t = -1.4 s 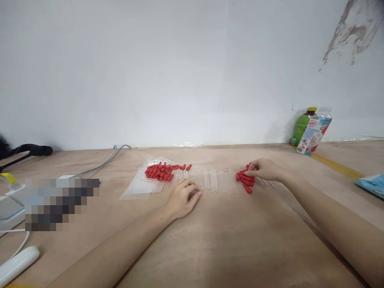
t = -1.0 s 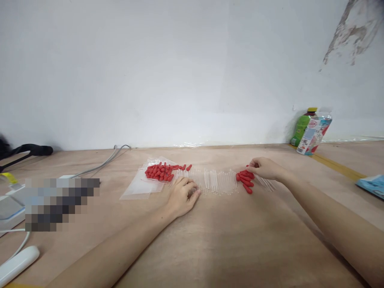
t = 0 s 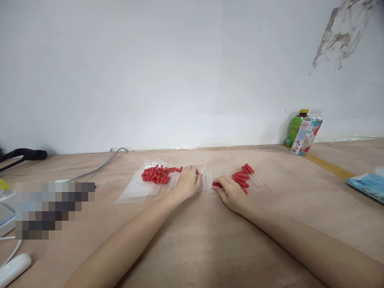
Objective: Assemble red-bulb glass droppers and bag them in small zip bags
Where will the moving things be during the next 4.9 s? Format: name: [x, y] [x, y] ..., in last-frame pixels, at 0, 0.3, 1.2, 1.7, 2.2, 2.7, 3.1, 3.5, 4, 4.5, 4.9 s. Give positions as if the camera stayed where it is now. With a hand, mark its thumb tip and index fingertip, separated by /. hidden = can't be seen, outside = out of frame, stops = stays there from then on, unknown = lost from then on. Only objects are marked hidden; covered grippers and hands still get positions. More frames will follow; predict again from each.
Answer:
red rubber bulb: [217, 185] [211, 188] [211, 192] [210, 195] [212, 192] [210, 196] [213, 183] [251, 156] [255, 165] hidden hidden
clear glass dropper tube: [201, 171] [198, 187] [201, 191] [201, 195] [200, 193] [200, 196] [202, 189] [258, 168] [263, 177] hidden hidden
left hand: [200, 175]/[199, 177] [191, 190]/[195, 187] [193, 195]/[203, 190] [194, 197]/[201, 193] [196, 195]/[199, 192] [198, 197]/[202, 196] [198, 196]/[203, 189] [195, 192]/[196, 188] [195, 193]/[196, 190] [194, 192]/[194, 190] [192, 187]/[190, 186]
right hand: [215, 186]/[213, 187] [212, 190]/[206, 188] [212, 192]/[205, 192] [210, 197]/[206, 197] [211, 193]/[209, 194] [208, 198]/[206, 197] [210, 185]/[209, 177] [247, 152]/[248, 151] [250, 164]/[253, 163] [244, 168]/[247, 170] [244, 175]/[247, 177]

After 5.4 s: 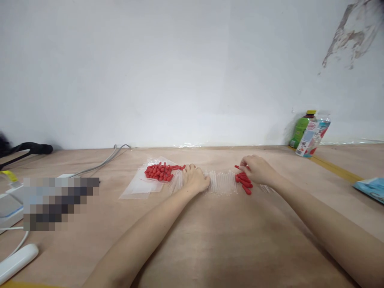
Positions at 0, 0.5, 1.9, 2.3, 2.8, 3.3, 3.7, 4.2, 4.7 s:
red rubber bulb: [239, 167] [219, 182] [217, 189] [216, 192] [217, 188] [216, 193] [218, 186] [250, 157] [259, 162]
clear glass dropper tube: [207, 178] [204, 171] [206, 190] [206, 192] [206, 189] [205, 193] [206, 188] [259, 170] [267, 175]
left hand: [208, 176]/[202, 176] [199, 175]/[199, 177] [192, 192]/[203, 188] [193, 193]/[204, 190] [195, 192]/[201, 188] [196, 195]/[205, 192] [200, 193]/[207, 188] [200, 193]/[202, 185] [199, 192]/[201, 189]
right hand: [241, 167]/[242, 170] [220, 184]/[216, 184] [216, 192]/[213, 194] [216, 194]/[212, 196] [216, 190]/[212, 189] [214, 196]/[211, 195] [213, 189]/[209, 186] [248, 149]/[247, 148] [253, 160]/[257, 161]

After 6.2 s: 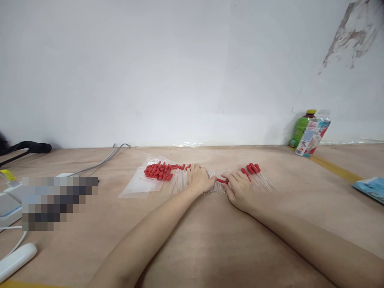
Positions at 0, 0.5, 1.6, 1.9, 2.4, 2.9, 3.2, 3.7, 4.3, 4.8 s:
red rubber bulb: [222, 181] [224, 183] [215, 191] [215, 192] [214, 196] [218, 193] [217, 196] [216, 193] [250, 154] [248, 166]
clear glass dropper tube: [212, 179] [210, 176] [205, 191] [206, 192] [206, 195] [206, 194] [206, 196] [206, 194] [254, 170] [256, 180]
left hand: [216, 176]/[207, 176] [211, 173]/[205, 177] [197, 192]/[206, 189] [196, 194]/[208, 190] [195, 196]/[209, 192] [199, 196]/[204, 192] [200, 198]/[205, 195] [202, 197]/[206, 194] [204, 199]/[206, 192] [202, 198]/[204, 194]
right hand: [224, 181]/[221, 176] [224, 186]/[221, 185] [216, 193]/[209, 191] [214, 195]/[210, 194] [215, 198]/[210, 196] [216, 195]/[214, 194] [216, 198]/[212, 197] [214, 195]/[209, 194] [246, 157]/[247, 152] [244, 168]/[246, 168]

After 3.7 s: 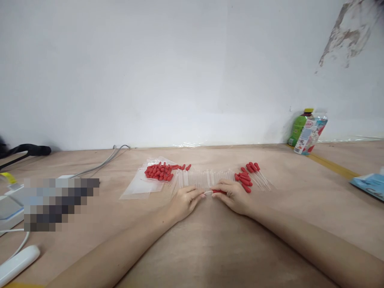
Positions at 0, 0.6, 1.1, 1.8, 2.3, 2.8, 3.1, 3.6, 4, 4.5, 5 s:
red rubber bulb: [217, 191] [250, 153] [248, 165] [249, 166] stops
clear glass dropper tube: [207, 193] [254, 169] [256, 178] stops
red rubber bulb: hidden hidden hidden [243, 167] [222, 180] [216, 188] [216, 189] [215, 190] [216, 191] stops
clear glass dropper tube: hidden hidden hidden [206, 178] [207, 174] [204, 186] [205, 188] [206, 190] stops
left hand: [203, 196]/[207, 193] [205, 198]/[207, 191] [204, 197]/[205, 194] [208, 175]/[202, 176] [206, 172]/[202, 174] [193, 189]/[200, 185] [195, 190]/[203, 187] [193, 191]/[206, 187] [192, 192]/[206, 189] [198, 194]/[206, 190] [200, 194]/[204, 190]
right hand: [215, 194]/[210, 193] [246, 156]/[246, 151] [244, 167]/[246, 167] [241, 167]/[241, 169] [221, 182]/[217, 178] [216, 190]/[211, 189] [216, 191]/[210, 190] [216, 192]/[211, 191] [217, 193]/[211, 193] [215, 195]/[212, 195] [216, 193]/[214, 194]

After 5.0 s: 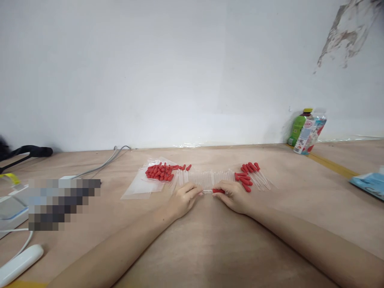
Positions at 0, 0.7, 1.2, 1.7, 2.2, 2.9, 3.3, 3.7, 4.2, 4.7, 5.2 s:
red rubber bulb: [218, 191] [216, 190] [245, 150] [247, 164] stops
clear glass dropper tube: [207, 191] [204, 191] [242, 167] [254, 177] stops
red rubber bulb: hidden hidden hidden hidden [242, 173] [227, 170] [214, 186] [214, 190] stops
clear glass dropper tube: hidden hidden hidden hidden [210, 178] [209, 168] [202, 186] [204, 189] stops
left hand: [200, 194]/[205, 190] [203, 193]/[206, 190] [202, 193]/[203, 184] [201, 193]/[202, 187] [212, 177]/[205, 176] [207, 170]/[205, 171] [192, 190]/[200, 185] [194, 192]/[203, 188] [193, 193]/[205, 190] [198, 194]/[206, 190] [197, 193]/[201, 190]
right hand: [216, 193]/[214, 194] [213, 192]/[208, 191] [242, 154]/[243, 144] [248, 163]/[249, 162] [239, 172]/[242, 177] [225, 173]/[223, 169] [215, 188]/[209, 187] [214, 191]/[207, 190] [214, 193]/[210, 193] stops

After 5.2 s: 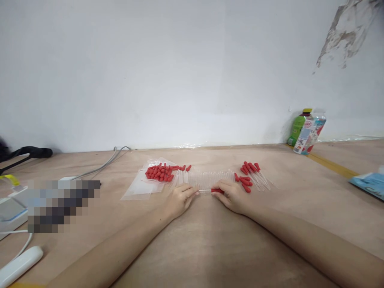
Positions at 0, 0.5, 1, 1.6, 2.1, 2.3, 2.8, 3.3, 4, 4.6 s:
red rubber bulb: [217, 190] [215, 190] [215, 191] [217, 190] [215, 194] [216, 194] [218, 185] [258, 159] [258, 163] [257, 166]
clear glass dropper tube: [204, 190] [204, 191] [203, 193] [205, 191] [204, 195] [204, 195] [207, 191] [266, 171] [266, 175] [266, 179]
red rubber bulb: hidden hidden hidden hidden [245, 179] [245, 179] [245, 179] [245, 179] [244, 178] [218, 178]
left hand: [197, 194]/[201, 191] [198, 193]/[202, 191] [197, 193]/[199, 195] [201, 195]/[202, 191] [203, 196]/[201, 199] [202, 196]/[202, 199] [203, 197]/[205, 189] [203, 195]/[204, 188] [200, 192]/[199, 189] [193, 183]/[190, 179]
right hand: [215, 193]/[212, 193] [214, 193]/[210, 192] [216, 193]/[212, 191] [216, 192]/[213, 190] [210, 196]/[208, 196] [211, 196]/[208, 196] [215, 188]/[214, 183] [251, 156]/[251, 156] [244, 175]/[251, 182] [221, 179]/[222, 179]

